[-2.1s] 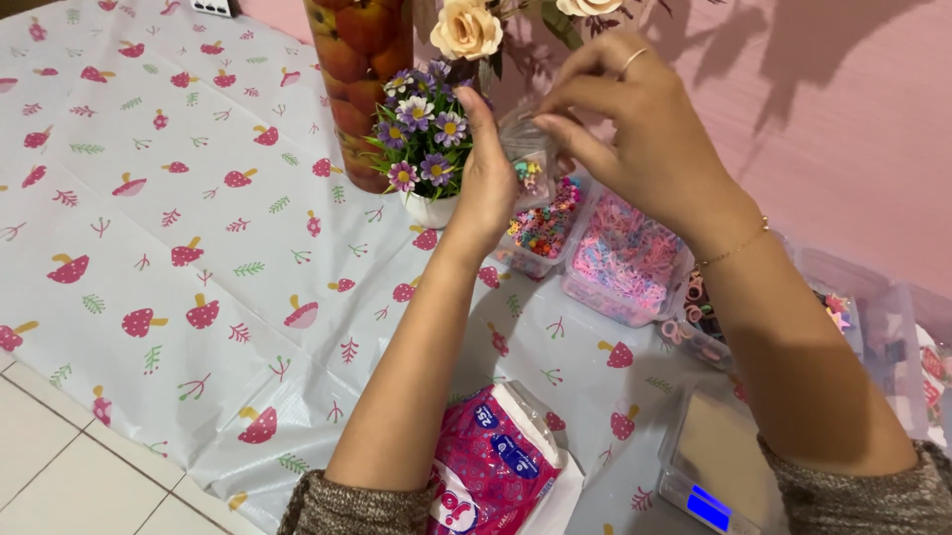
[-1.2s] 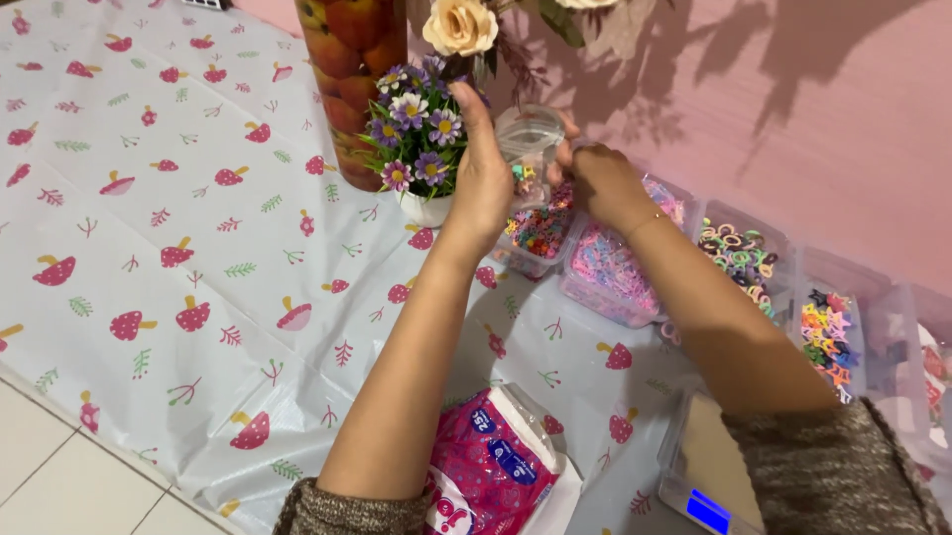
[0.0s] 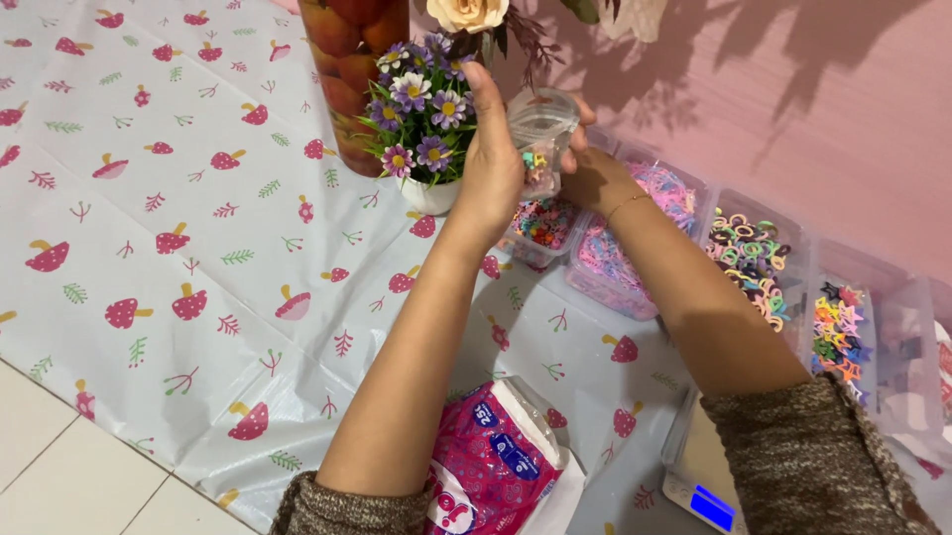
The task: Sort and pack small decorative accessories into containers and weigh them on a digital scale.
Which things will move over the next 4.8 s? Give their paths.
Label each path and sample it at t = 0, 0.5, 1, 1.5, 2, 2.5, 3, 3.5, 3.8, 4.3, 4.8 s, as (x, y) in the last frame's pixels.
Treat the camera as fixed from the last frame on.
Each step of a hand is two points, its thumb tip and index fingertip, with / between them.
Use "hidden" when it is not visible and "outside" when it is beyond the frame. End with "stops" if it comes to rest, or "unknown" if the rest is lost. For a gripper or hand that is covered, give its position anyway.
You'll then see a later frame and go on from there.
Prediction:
small clear plastic pouch of colorful clips: (541, 141) (541, 138) (537, 137) (550, 165) (550, 151) (552, 158) (551, 150) (551, 145) (524, 137) stops
left hand: (472, 74)/(584, 137) (467, 65)/(593, 115) (466, 69)/(506, 73) (492, 76)/(513, 71) (486, 71)/(581, 122) (496, 75)/(563, 90) (490, 72)/(580, 103) (479, 69)/(591, 134) (454, 62)/(577, 121) (442, 63)/(563, 123) (443, 65)/(531, 93)
right hand: (553, 163)/(539, 158) (570, 176)/(582, 174) (591, 145)/(593, 131) (550, 125)/(562, 112) (573, 106)/(565, 124) (558, 136)/(547, 149) (575, 121)/(560, 136) (617, 70)/(592, 61) (574, 131)/(567, 137) (568, 134)/(558, 130) (567, 110)/(550, 86)

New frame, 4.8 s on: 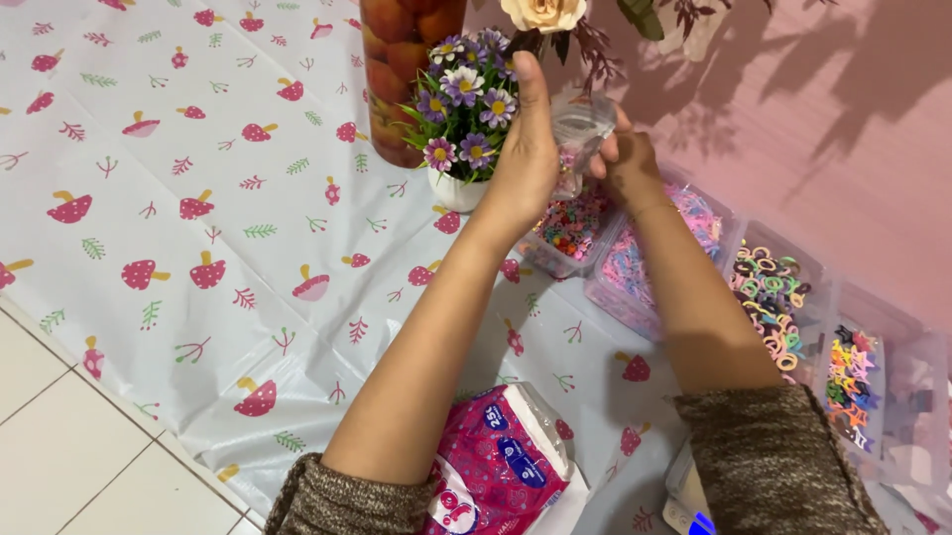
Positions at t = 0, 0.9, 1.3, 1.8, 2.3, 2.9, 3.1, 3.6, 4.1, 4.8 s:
small clear plastic pouch of colorful clips: (579, 144) (576, 144) (580, 146) (605, 163) (609, 161) (609, 158) (605, 153) stops
left hand: (520, 65)/(592, 103) (521, 62)/(618, 132) (525, 67)/(621, 117) (553, 78)/(627, 131) (562, 80)/(600, 76) (548, 69)/(663, 138) (543, 63)/(659, 141) (539, 71)/(654, 139) stops
right hand: (605, 124)/(590, 99) (612, 140)/(621, 132) (606, 135)/(583, 111) (652, 123)/(655, 94) (664, 122)/(648, 79) (703, 78)/(690, 73) (626, 157)/(614, 154) (540, 131)/(553, 151) (579, 161)/(577, 184) (627, 140)/(634, 148)

